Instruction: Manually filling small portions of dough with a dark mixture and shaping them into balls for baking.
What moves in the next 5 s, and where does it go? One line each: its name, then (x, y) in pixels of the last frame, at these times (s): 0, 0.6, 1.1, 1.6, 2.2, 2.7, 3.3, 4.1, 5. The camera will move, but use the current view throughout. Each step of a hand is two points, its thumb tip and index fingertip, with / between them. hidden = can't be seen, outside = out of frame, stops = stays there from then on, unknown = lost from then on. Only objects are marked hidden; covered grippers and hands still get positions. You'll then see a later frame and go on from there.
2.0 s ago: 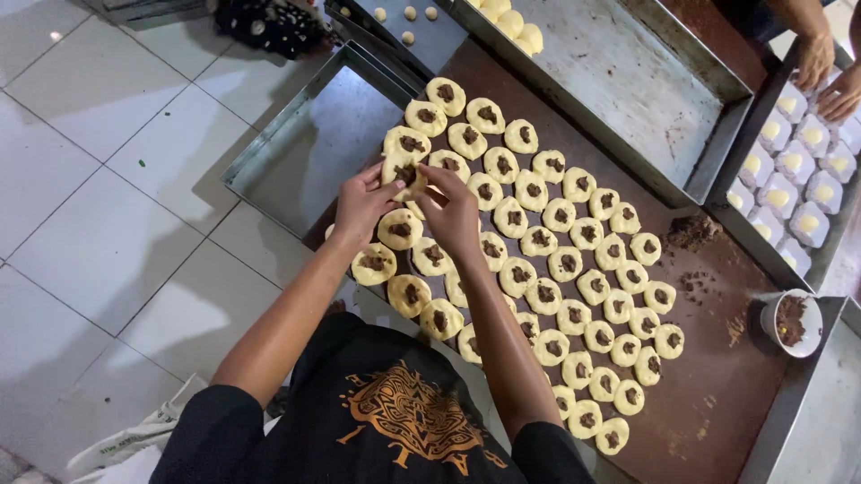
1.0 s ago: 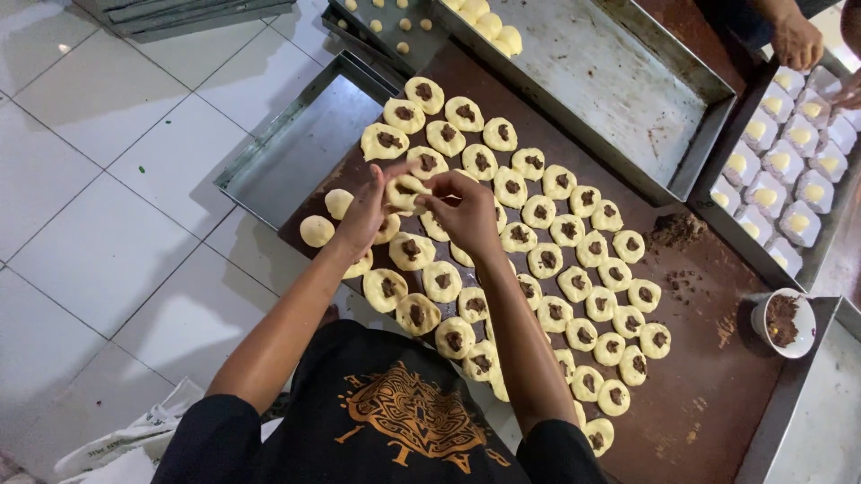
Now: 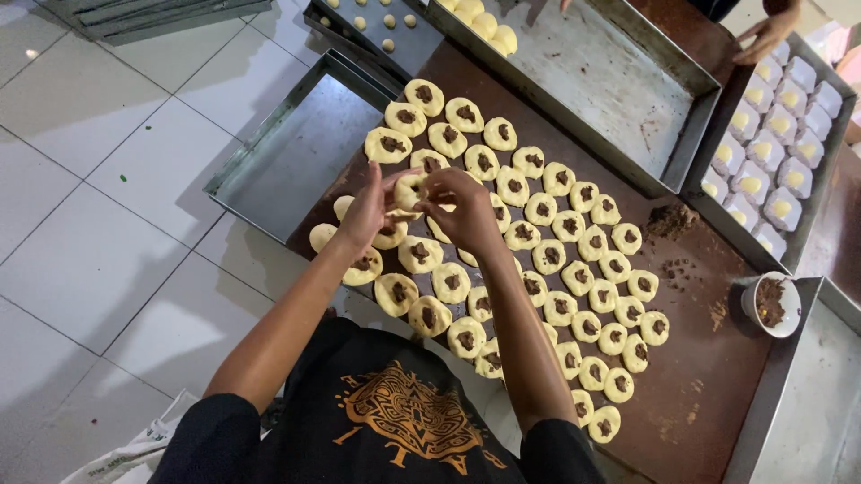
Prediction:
chocolate-filled dough piece: (409, 192) (415, 195) (417, 197) (409, 199) (406, 197) (394, 194) (379, 198) (375, 198) (376, 177)
chocolate-filled dough piece: (387, 145) (387, 145) (387, 145) (387, 145) (387, 145) (387, 145) (387, 145) (387, 145) (395, 161)
left hand: (368, 160)/(416, 172) (400, 176)/(422, 169) (393, 176)/(418, 169) (389, 189)/(404, 174) (392, 188)/(404, 171) (385, 188)/(393, 175) (365, 181)/(381, 184) (382, 219)/(378, 182) (384, 161)/(384, 157)
right hand: (420, 201)/(420, 191) (425, 198)/(426, 191) (423, 204)/(419, 197) (417, 204)/(414, 197) (412, 202)/(410, 197) (407, 199)/(406, 193) (389, 206)/(385, 199) (424, 174)/(423, 167) (397, 166)/(410, 156)

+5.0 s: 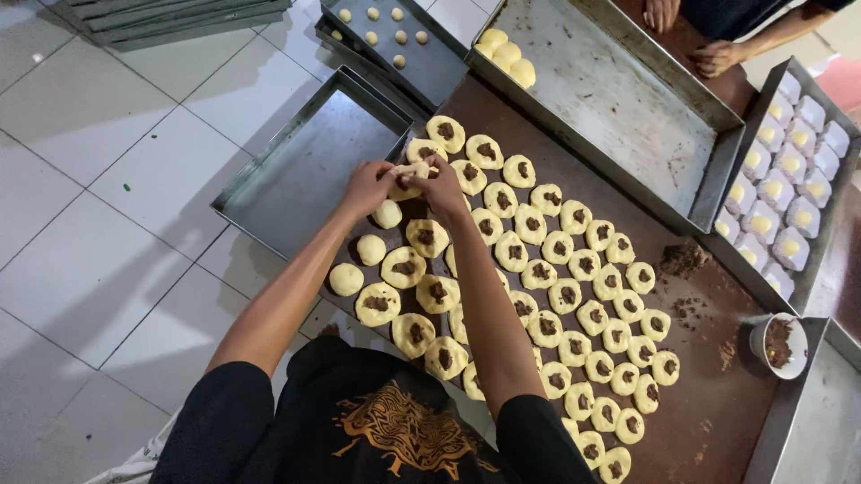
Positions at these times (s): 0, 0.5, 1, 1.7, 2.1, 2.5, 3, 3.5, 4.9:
chocolate-filled dough piece: (409, 176) (424, 177) (448, 201) (458, 205) (460, 212) (443, 213) (461, 209) (505, 202) (449, 190)
left hand: (392, 171)/(391, 166) (420, 176)/(422, 171) (419, 183)/(441, 181) (423, 184)/(451, 176) (428, 202)/(454, 183) (419, 197)/(434, 204) (417, 190)/(439, 186) (447, 194)/(460, 185) (433, 189)/(446, 190)
right hand: (405, 177)/(419, 167) (443, 179)/(438, 169) (449, 206)/(456, 192) (464, 208)/(464, 202) (459, 217)/(458, 209) (446, 231)/(444, 216) (457, 221)/(455, 210) (487, 217)/(484, 205) (456, 207)/(456, 200)

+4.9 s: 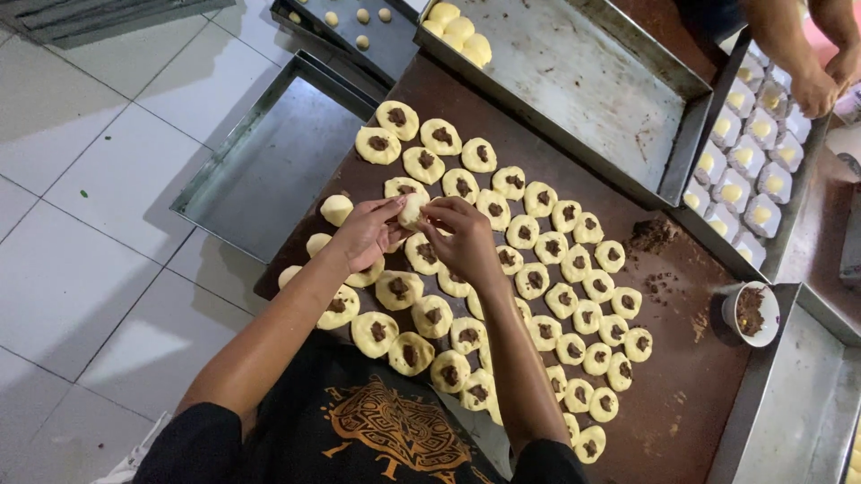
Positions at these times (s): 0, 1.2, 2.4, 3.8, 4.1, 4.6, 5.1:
chocolate-filled dough piece: (410, 210) (407, 204) (389, 211) (368, 186) stops
chocolate-filled dough piece: (378, 144) (378, 144) (378, 144) (374, 160) (390, 162) (397, 207) (428, 199)
left hand: (399, 200)/(413, 199) (396, 185)/(419, 185) (377, 200)/(392, 190) (363, 149)/(363, 149) (370, 146)/(380, 145) (384, 177)/(400, 188) (412, 186)/(422, 180)
right hand: (423, 221)/(422, 213) (418, 216)/(415, 209) (402, 217)/(398, 212) (369, 156)/(387, 153) (392, 160)/(407, 152) (403, 206)/(413, 193) (434, 216)/(435, 197)

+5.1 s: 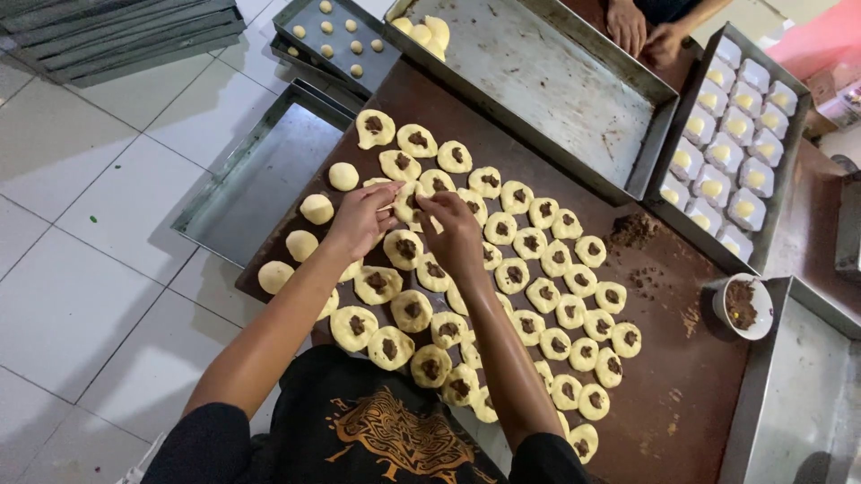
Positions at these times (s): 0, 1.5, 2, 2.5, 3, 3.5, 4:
left hand: (395, 191)/(405, 186) (399, 206)/(404, 187) (383, 183)/(409, 178) (378, 172)/(406, 178) (383, 172)/(402, 163) (382, 170)/(404, 175) (405, 180)/(412, 172)
right hand: (417, 220)/(417, 201) (431, 210)/(439, 198) (419, 212)/(418, 196) (419, 204)/(420, 191) (419, 203)/(416, 191) (416, 205)/(415, 189) (433, 211)/(432, 196)

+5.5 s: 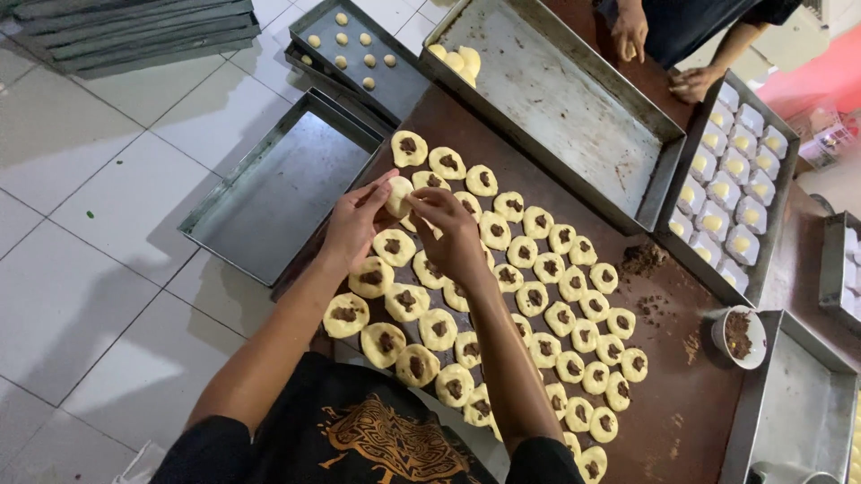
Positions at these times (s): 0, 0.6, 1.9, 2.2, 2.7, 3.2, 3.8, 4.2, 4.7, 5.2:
chocolate-filled dough piece: (398, 196) (390, 202) (379, 159) (379, 154) (387, 178) (389, 171) (391, 163) stops
chocolate-filled dough piece: (409, 148) (409, 148) (409, 148) (409, 148) (409, 148) (399, 156) (420, 171) (437, 199) (483, 209) (508, 220)
left hand: (385, 186)/(398, 171) (380, 192)/(390, 183) (389, 167)/(385, 149) (388, 160)/(383, 143) (390, 197)/(395, 167) (401, 199)/(391, 161) (402, 151)/(421, 160) (422, 185)/(429, 185) (433, 209)/(443, 207) (465, 200)/(485, 206)
right hand: (413, 215)/(408, 205) (401, 207)/(402, 200) (376, 200)/(373, 185) (362, 214)/(362, 185) (419, 186)/(415, 180) (399, 158)/(412, 155) (434, 171)/(439, 163) (445, 219)/(448, 203) (491, 220)/(488, 220) (495, 227)/(501, 219)

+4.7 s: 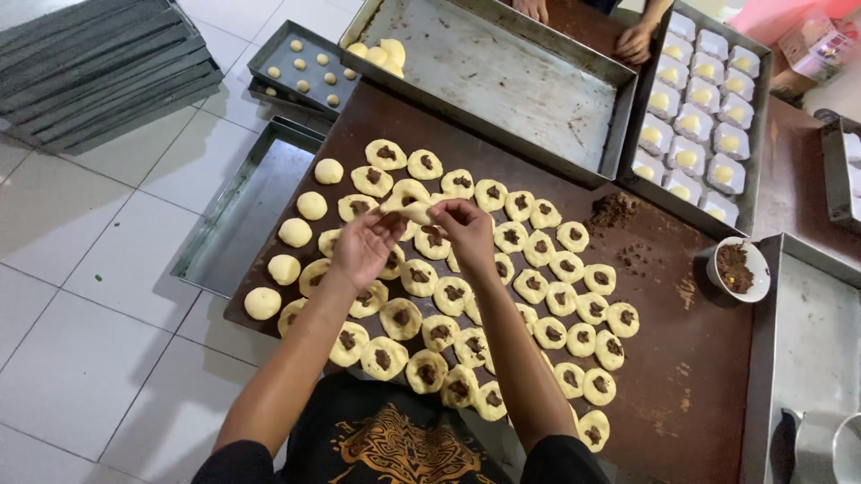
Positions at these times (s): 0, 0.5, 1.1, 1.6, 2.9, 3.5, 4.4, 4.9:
chocolate-filled dough piece: (409, 203) (428, 210) (422, 215) (423, 218) (436, 219) (434, 222) (372, 201) (343, 135)
left hand: (377, 212)/(389, 208) (400, 196)/(425, 199) (406, 197)/(430, 199) (410, 208)/(429, 198) (410, 206)/(431, 197) (415, 212)/(429, 201) (363, 195)/(379, 187) (354, 151)/(349, 131)
right hand: (432, 211)/(431, 212) (437, 218)/(442, 208) (432, 227)/(435, 214) (438, 225)/(438, 217) (445, 228)/(443, 219) (443, 227)/(442, 221) (389, 212)/(385, 202) (394, 197)/(392, 186)

